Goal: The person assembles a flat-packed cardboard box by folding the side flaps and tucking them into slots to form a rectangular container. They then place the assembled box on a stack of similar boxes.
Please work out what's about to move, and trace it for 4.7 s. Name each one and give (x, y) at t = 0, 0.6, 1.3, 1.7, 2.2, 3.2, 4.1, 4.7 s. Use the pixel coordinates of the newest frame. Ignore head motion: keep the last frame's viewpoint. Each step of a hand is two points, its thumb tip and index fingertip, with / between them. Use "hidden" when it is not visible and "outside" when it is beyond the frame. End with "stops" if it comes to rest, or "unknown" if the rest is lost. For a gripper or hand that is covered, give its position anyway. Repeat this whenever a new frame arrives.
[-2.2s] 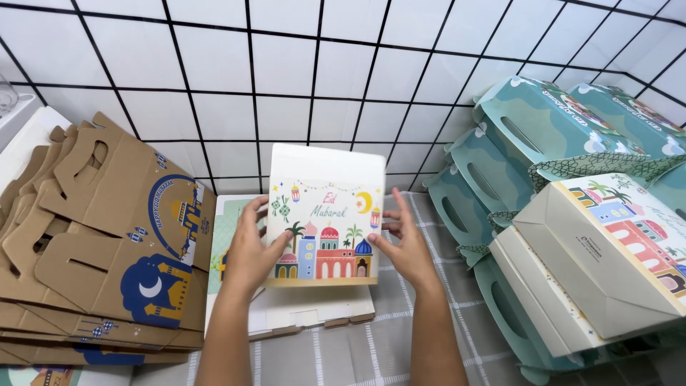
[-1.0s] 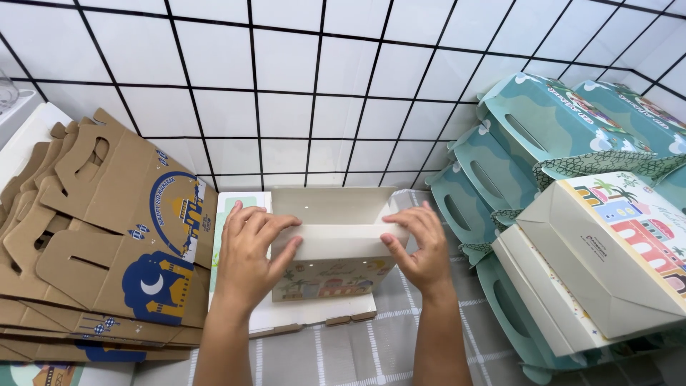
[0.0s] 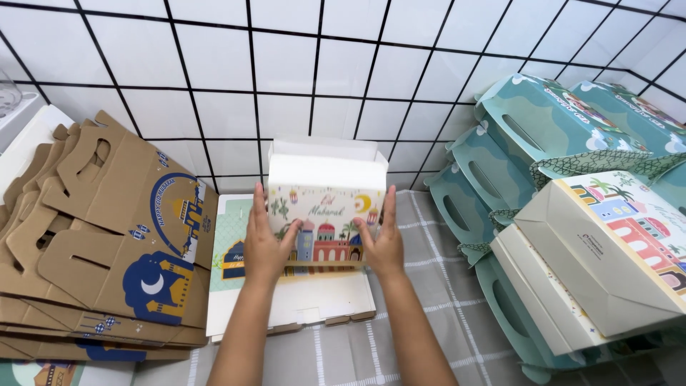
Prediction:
white Eid Mubarak gift box: (326, 207) (324, 200) (326, 198) (327, 198) (324, 196) (327, 188) stops
left hand: (300, 220)/(256, 185) (301, 233)/(266, 210) (279, 229)/(271, 216) (278, 226)/(273, 225) (273, 223)/(270, 223) (269, 222)/(268, 215) (268, 226)/(265, 218) (267, 228)/(266, 221)
right hand: (355, 220)/(392, 189) (350, 235)/(369, 214) (356, 230)/(366, 216) (356, 230)/(366, 216) (359, 227)/(364, 217) (370, 226)/(363, 217) (377, 223)/(367, 218) (368, 225)/(366, 219)

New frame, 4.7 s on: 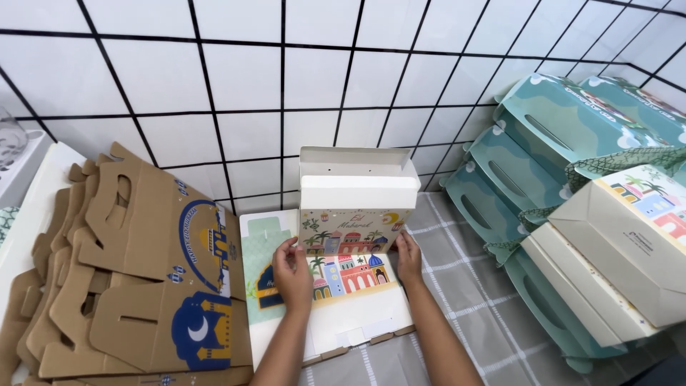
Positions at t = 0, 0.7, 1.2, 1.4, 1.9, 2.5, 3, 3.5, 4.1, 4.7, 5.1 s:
white Eid Mubarak gift box: (356, 204) (359, 204) (355, 209) (354, 211) (345, 213) (348, 218) (342, 219) (342, 223) (323, 231) (334, 237) (351, 244)
left hand: (301, 250)/(298, 243) (304, 249)/(302, 242) (304, 252)/(301, 245) (302, 250)/(298, 247) (313, 261)/(306, 247) (319, 256)/(314, 255) (310, 252)/(308, 251) (302, 261)/(307, 251) (362, 294)/(283, 275) (322, 305)/(268, 250) (324, 297)/(271, 241)
right hand: (398, 234)/(392, 228) (407, 235)/(395, 227) (412, 239)/(398, 231) (403, 246)/(397, 229) (401, 241)/(389, 235) (398, 248)/(386, 246) (381, 251)/(378, 249) (376, 260)/(379, 252) (355, 281)/(355, 264) (387, 253)/(398, 230) (417, 247)/(418, 218)

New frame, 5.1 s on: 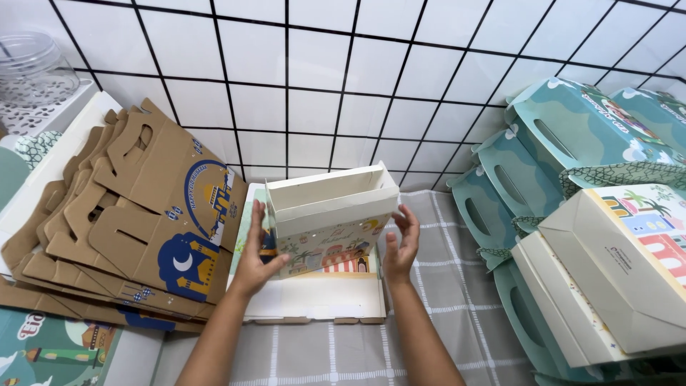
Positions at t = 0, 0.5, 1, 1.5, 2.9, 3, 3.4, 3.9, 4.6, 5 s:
white Eid Mubarak gift box: (328, 218) (329, 219) (331, 221) (331, 231) (331, 237) (330, 237) (330, 238) (332, 237) (334, 241) (335, 242)
left hand: (290, 258)/(255, 202) (298, 224)/(279, 194) (301, 221)/(265, 199) (296, 231)/(280, 179) (271, 224)/(273, 213) (275, 225)/(276, 214) (290, 247)/(283, 228) (271, 240)/(282, 229) (295, 277)/(286, 228) (298, 285)/(265, 195)
right hand: (391, 232)/(402, 207) (371, 207)/(371, 187) (372, 208)/(380, 205) (374, 203)/(376, 199) (349, 246)/(354, 225) (350, 251)/(354, 231) (350, 227)/(358, 234) (402, 194)/(392, 186) (376, 224)/(381, 191) (383, 220)/(378, 224)

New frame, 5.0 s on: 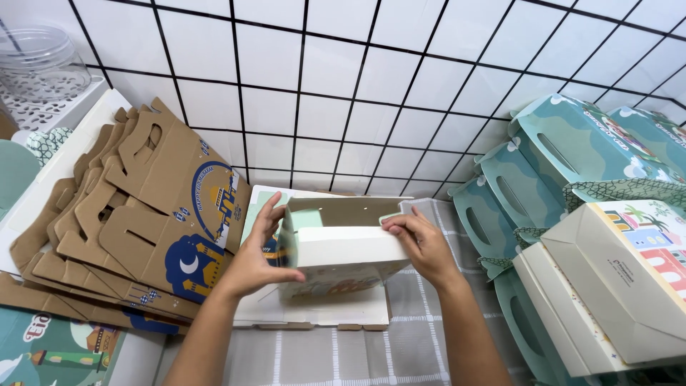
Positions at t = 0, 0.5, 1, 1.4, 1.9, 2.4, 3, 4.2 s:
white Eid Mubarak gift box: (344, 247) (343, 236) (326, 224) (344, 229) (351, 222) (354, 232) (347, 230) (361, 242)
left hand: (307, 290)/(275, 198) (335, 287)/(294, 195) (358, 270)/(290, 212) (362, 291)/(343, 249) (323, 239)/(275, 196) (313, 263)/(281, 200) (334, 275)/(300, 201) (350, 288)/(338, 276)
right hand: (391, 226)/(385, 230) (411, 220)/(403, 222) (367, 250)/(362, 241) (406, 226)/(406, 203) (436, 217)/(414, 192) (415, 218)/(409, 185) (405, 220)/(423, 194) (366, 260)/(367, 244)

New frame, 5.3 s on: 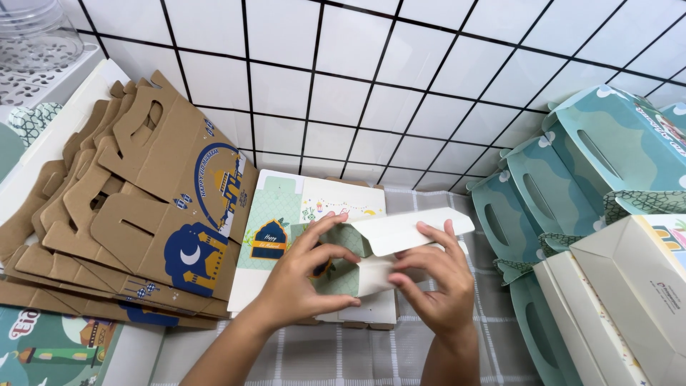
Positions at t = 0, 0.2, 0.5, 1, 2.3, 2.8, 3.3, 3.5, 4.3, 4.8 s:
white Eid Mubarak gift box: (381, 257) (380, 261) (382, 264) (382, 266) (386, 281) (386, 281) (388, 281) (388, 281) (389, 274) (387, 270)
left hand: (358, 301)/(354, 266) (360, 309)/(356, 272) (362, 314)/(360, 278) (367, 320)/(362, 274) (376, 350)/(390, 280) (374, 352)/(395, 291) (374, 351)/(397, 298) (373, 349)/(401, 298) (359, 324)/(377, 270) (361, 312)/(359, 273)
right hand: (389, 279)/(397, 270) (403, 266)/(416, 261) (397, 272)/(409, 260) (388, 266)/(394, 255) (401, 295)/(396, 257) (399, 291)/(403, 260) (395, 284)/(402, 260) (396, 287)/(401, 262) (402, 287)/(401, 277) (385, 298)/(386, 274)

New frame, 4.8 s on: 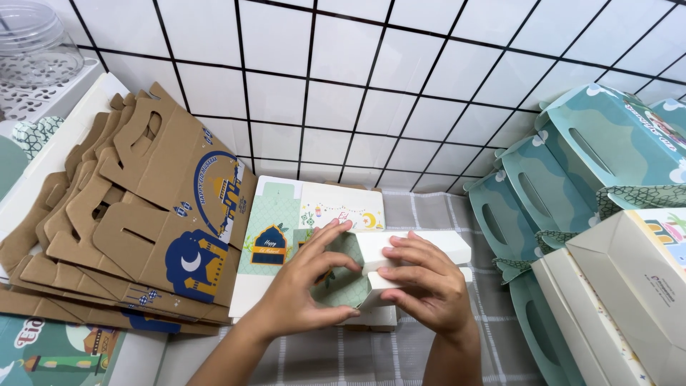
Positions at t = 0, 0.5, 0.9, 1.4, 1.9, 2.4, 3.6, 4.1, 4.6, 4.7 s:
white Eid Mubarak gift box: (384, 270) (384, 270) (383, 271) (384, 273) (382, 270) (375, 254) (334, 255) (338, 261) stops
left hand: (359, 312)/(356, 273) (361, 317)/(356, 281) (361, 317)/(354, 279) (361, 321)/(355, 284) (362, 316)/(356, 278) (339, 288)/(348, 248) (260, 219)/(270, 208) (272, 226)/(279, 214) stops
right hand: (382, 297)/(383, 274) (384, 294)/(379, 276) (384, 291)/(379, 273) (384, 293)/(380, 277) (381, 285)/(385, 277) (363, 263)/(372, 247) (352, 289)/(380, 221) (366, 280)/(392, 232) (371, 283)/(398, 226) (372, 284)/(389, 231)

